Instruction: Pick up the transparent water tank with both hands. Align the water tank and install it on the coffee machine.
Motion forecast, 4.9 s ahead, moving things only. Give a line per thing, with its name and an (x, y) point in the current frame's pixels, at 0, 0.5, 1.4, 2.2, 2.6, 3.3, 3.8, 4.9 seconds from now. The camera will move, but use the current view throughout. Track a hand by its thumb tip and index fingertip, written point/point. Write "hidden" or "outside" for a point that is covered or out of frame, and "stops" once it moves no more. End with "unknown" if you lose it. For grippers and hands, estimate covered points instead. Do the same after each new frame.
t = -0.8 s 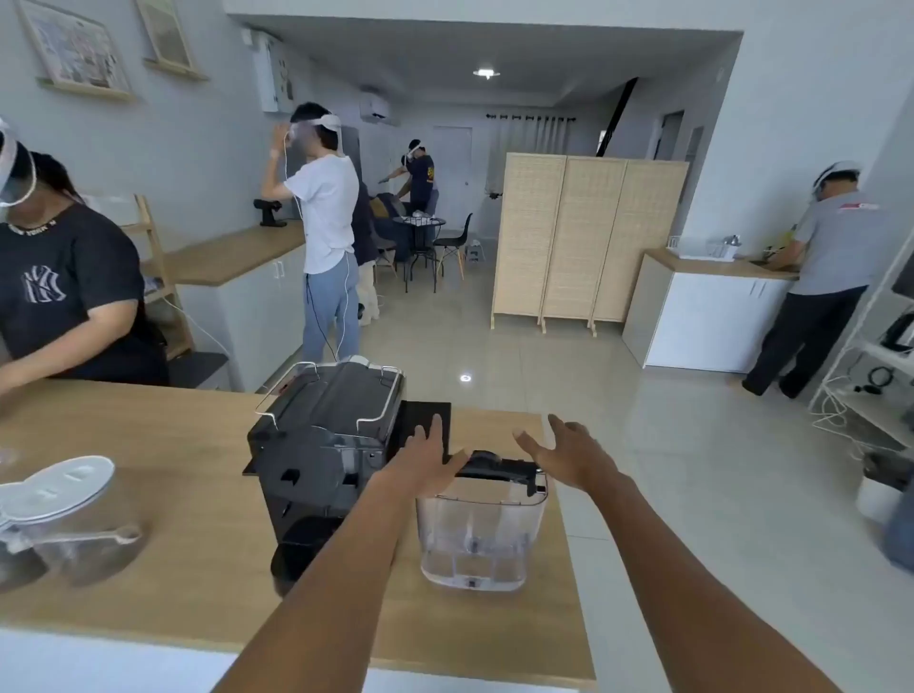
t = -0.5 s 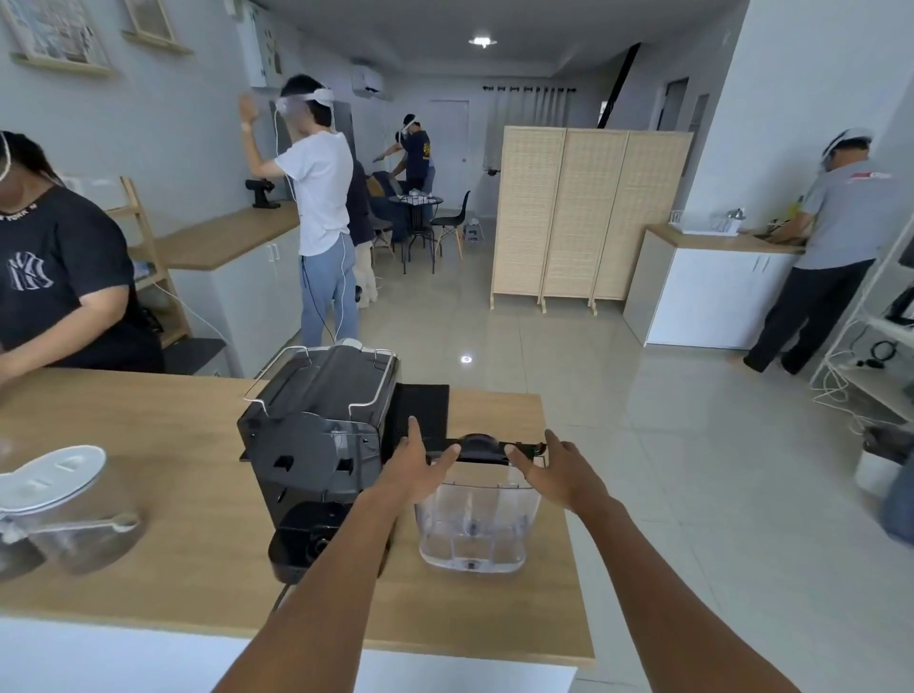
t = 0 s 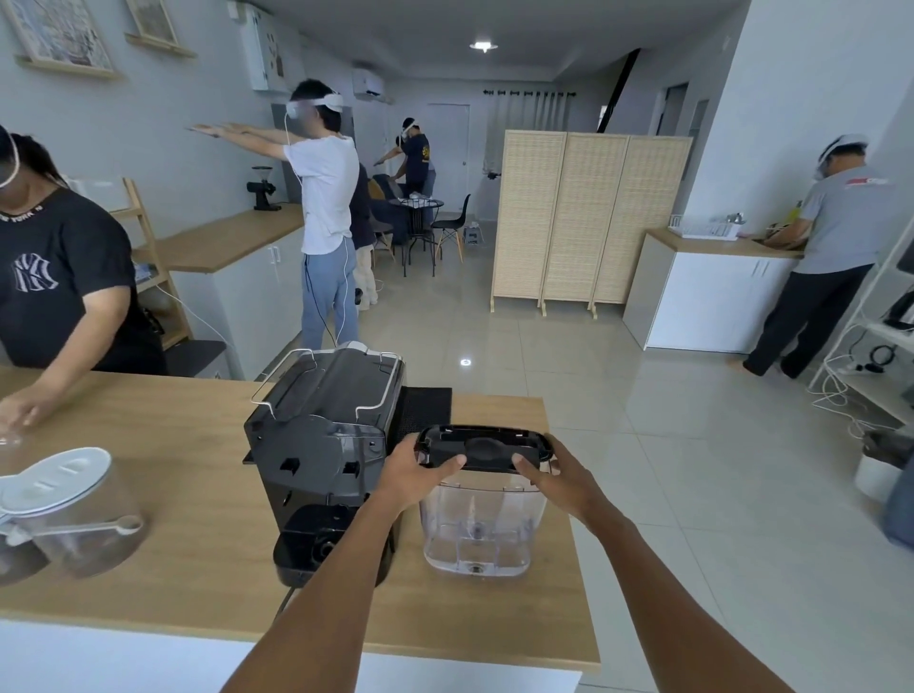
transparent water tank with black lid: (481, 504) (480, 505) (479, 514) (482, 508) (478, 509) (367, 511) (286, 482) (292, 488)
left hand: (463, 459)/(438, 444) (461, 455)/(429, 449) (447, 461)/(426, 429) (455, 517)/(433, 435) (451, 514)/(426, 436) (336, 510)/(312, 430) (263, 469)/(246, 409) (263, 479)/(245, 424)
right hand: (513, 454)/(527, 439) (519, 452)/(544, 421) (515, 472)/(554, 437) (493, 506)/(543, 440) (493, 511)/(540, 441) (387, 513)/(454, 436) (306, 476)/(374, 412) (314, 485)/(375, 428)

